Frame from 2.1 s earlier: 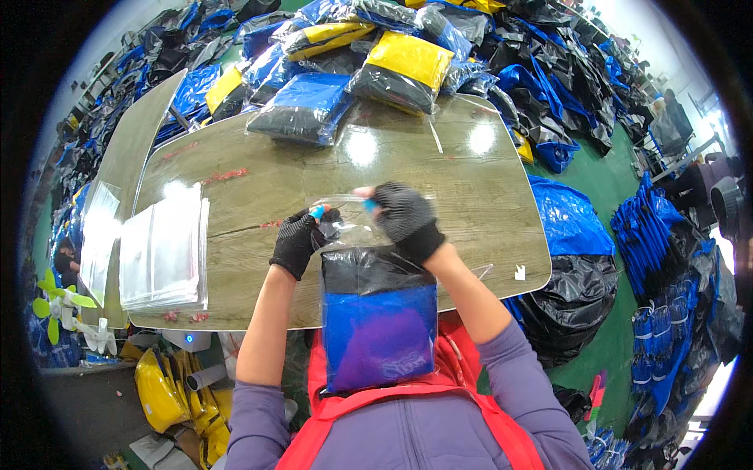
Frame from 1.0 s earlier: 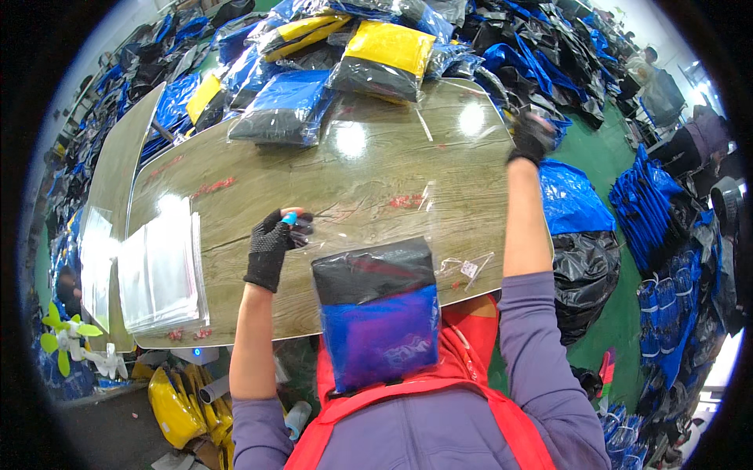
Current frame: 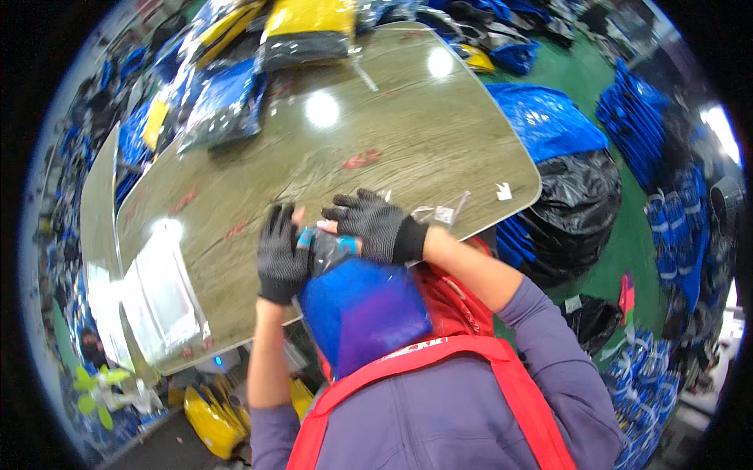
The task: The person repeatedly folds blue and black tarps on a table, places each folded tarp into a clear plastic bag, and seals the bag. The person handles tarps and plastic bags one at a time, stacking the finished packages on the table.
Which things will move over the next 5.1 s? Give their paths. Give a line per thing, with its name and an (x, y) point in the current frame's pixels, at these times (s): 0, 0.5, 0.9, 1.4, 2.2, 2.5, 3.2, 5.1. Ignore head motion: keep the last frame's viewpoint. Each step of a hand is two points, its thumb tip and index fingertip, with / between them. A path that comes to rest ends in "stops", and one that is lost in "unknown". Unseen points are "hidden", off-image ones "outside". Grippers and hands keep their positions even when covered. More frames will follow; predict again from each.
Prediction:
folded blue and black tarp in clear bag: (362, 303) (262, 201) outside (271, 10) stops
blue and black tarp with straps: (555, 164) (555, 164) (564, 158) (670, 110) (362, 210) (310, 210) (317, 193) (349, 217)
left hand: (289, 239)/(283, 216) (222, 188)/(227, 175) (266, 185)/(258, 177) (278, 164)/(304, 153) (268, 340)/(254, 329) (242, 363)/(241, 361) (172, 217)/(171, 217) (384, 163)/(366, 131)
right hand: (362, 225)/(343, 201) (532, 248)/(539, 249) (522, 169)/(530, 166) (629, 205)/(628, 177) (490, 149)/(503, 149) (523, 116)/(518, 120) (474, 83)/(475, 78) (487, 146)/(493, 147)

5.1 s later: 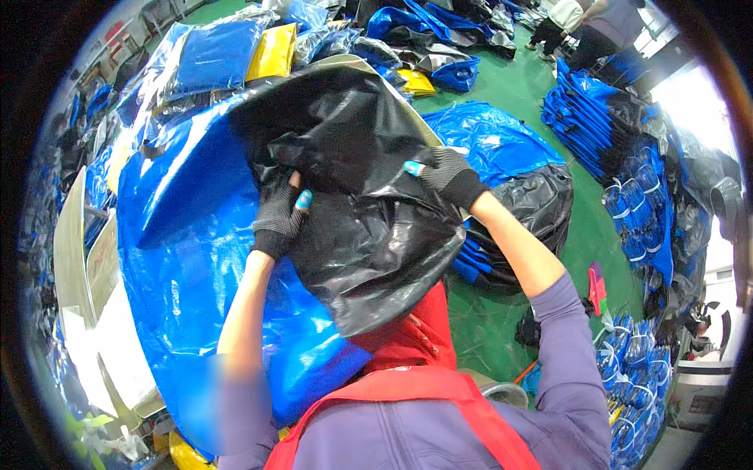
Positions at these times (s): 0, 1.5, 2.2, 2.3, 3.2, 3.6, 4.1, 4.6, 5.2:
blue and black tarp with straps: (277, 253) (292, 278) (285, 243) (284, 238) (258, 232) (284, 239) (292, 223) (293, 224) (303, 260)
left hand: (319, 197)/(301, 169) (200, 406)/(169, 385) (137, 183)/(140, 179) (135, 177)/(142, 179) (89, 229)/(102, 214) (192, 208)/(178, 176) (245, 189)/(238, 165) (329, 199)/(329, 161) (230, 234)/(225, 195)
right hand: (411, 168)/(420, 167) (320, 141)/(325, 94) (337, 154)/(351, 111) (337, 156)/(348, 111) (342, 160)/(348, 121) (335, 162)/(342, 115) (359, 132)/(345, 111) (304, 87)/(315, 81) (338, 204)/(330, 195)

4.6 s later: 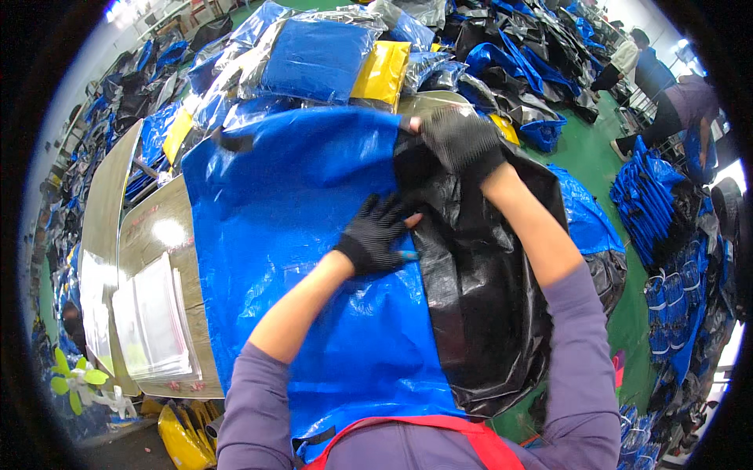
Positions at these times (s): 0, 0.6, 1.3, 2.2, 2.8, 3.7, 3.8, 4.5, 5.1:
blue and black tarp with straps: (371, 276) (374, 320) (363, 324) (386, 305) (411, 314) (360, 298) (360, 301) (381, 301) (384, 303)
left hand: (411, 255)/(420, 215) (300, 270)/(302, 226) (284, 268)/(268, 233) (413, 278)/(425, 246) (491, 307)/(512, 272) (212, 408)/(211, 383) (212, 411)/(208, 390) (302, 315)/(298, 283) (411, 308)/(427, 276)
right hand: (421, 132)/(431, 126) (426, 274)/(418, 258) (447, 283)/(451, 240) (527, 205)/(527, 190) (529, 356)/(526, 346) (501, 274)/(503, 264) (504, 275)/(505, 264) (489, 287)/(501, 274) (482, 335)/(489, 299)

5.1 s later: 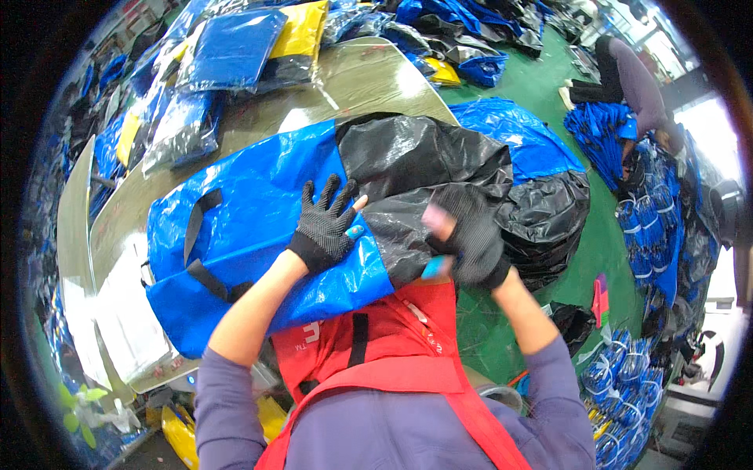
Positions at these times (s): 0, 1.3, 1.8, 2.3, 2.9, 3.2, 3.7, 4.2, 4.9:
blue and black tarp with straps: (324, 229) (313, 239) (321, 234) (330, 228) (293, 241) (288, 241) (284, 249) (283, 254) (348, 225)
left hand: (355, 233)/(364, 198) (193, 295)/(189, 295) (265, 202)/(253, 171) (424, 229)/(400, 173) (353, 317)/(354, 303) (338, 248)/(333, 208) (200, 262)/(166, 250) (187, 319)/(198, 307) (389, 203)/(390, 165)
right hand: (429, 245)/(426, 205) (399, 153)/(423, 154) (391, 163)/(415, 162) (470, 177)/(489, 156) (339, 270)/(318, 212) (363, 203)/(372, 161) (289, 249)/(287, 201) (280, 277)/(271, 256) (326, 305)/(312, 283)

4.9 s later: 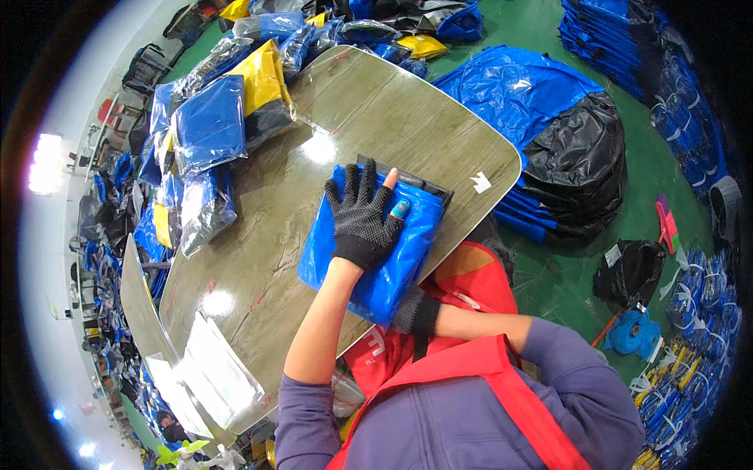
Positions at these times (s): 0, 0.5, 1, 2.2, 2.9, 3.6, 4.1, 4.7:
blue and black tarp with straps: (374, 241) (386, 252) (382, 229) (335, 348) (352, 334) (374, 326) (394, 324) (379, 324)
clear plastic bag: hidden hidden hidden (257, 290) (273, 262) (327, 264) (345, 249) (327, 249)
left hand: (404, 207)/(392, 170) (373, 209)/(378, 179) (306, 300)/(300, 291) (303, 324)/(297, 321) (287, 335)/(277, 330) (379, 377)/(358, 346) (373, 349)/(362, 321) (348, 341)/(341, 318)
right hand: (379, 320)/(360, 304) (439, 255)/(414, 221) (404, 200)/(405, 195) (352, 293)/(365, 288) (349, 264)/(366, 266) (419, 328)/(420, 300) (426, 296)/(422, 275) (439, 335)/(430, 318)

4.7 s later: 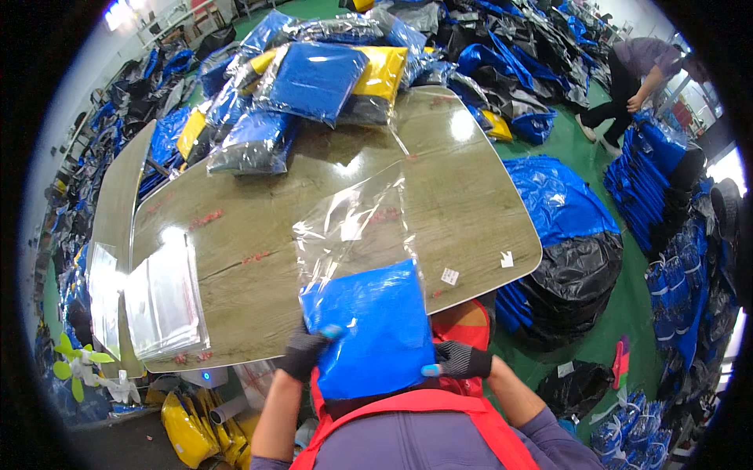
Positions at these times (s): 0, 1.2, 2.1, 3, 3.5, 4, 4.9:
blue and black tarp with straps: (368, 335) (368, 347) (381, 340) (375, 339) (380, 339) (396, 344) (370, 329)
clear plastic bag: (356, 247) (364, 303) (377, 303) (372, 321) (378, 332) (406, 365) (375, 363)
left hand: (337, 337)/(331, 314) (331, 345)/(331, 324) (318, 332)/(322, 326) (339, 333)/(341, 317) (329, 333)/(330, 317) (340, 352)/(360, 342) (371, 346)/(356, 314)
right hand: (422, 366)/(412, 351) (420, 354)/(408, 323) (423, 316)/(417, 300) (417, 323)/(411, 308) (409, 328)/(405, 308) (438, 257)/(407, 247) (375, 327)/(369, 269)

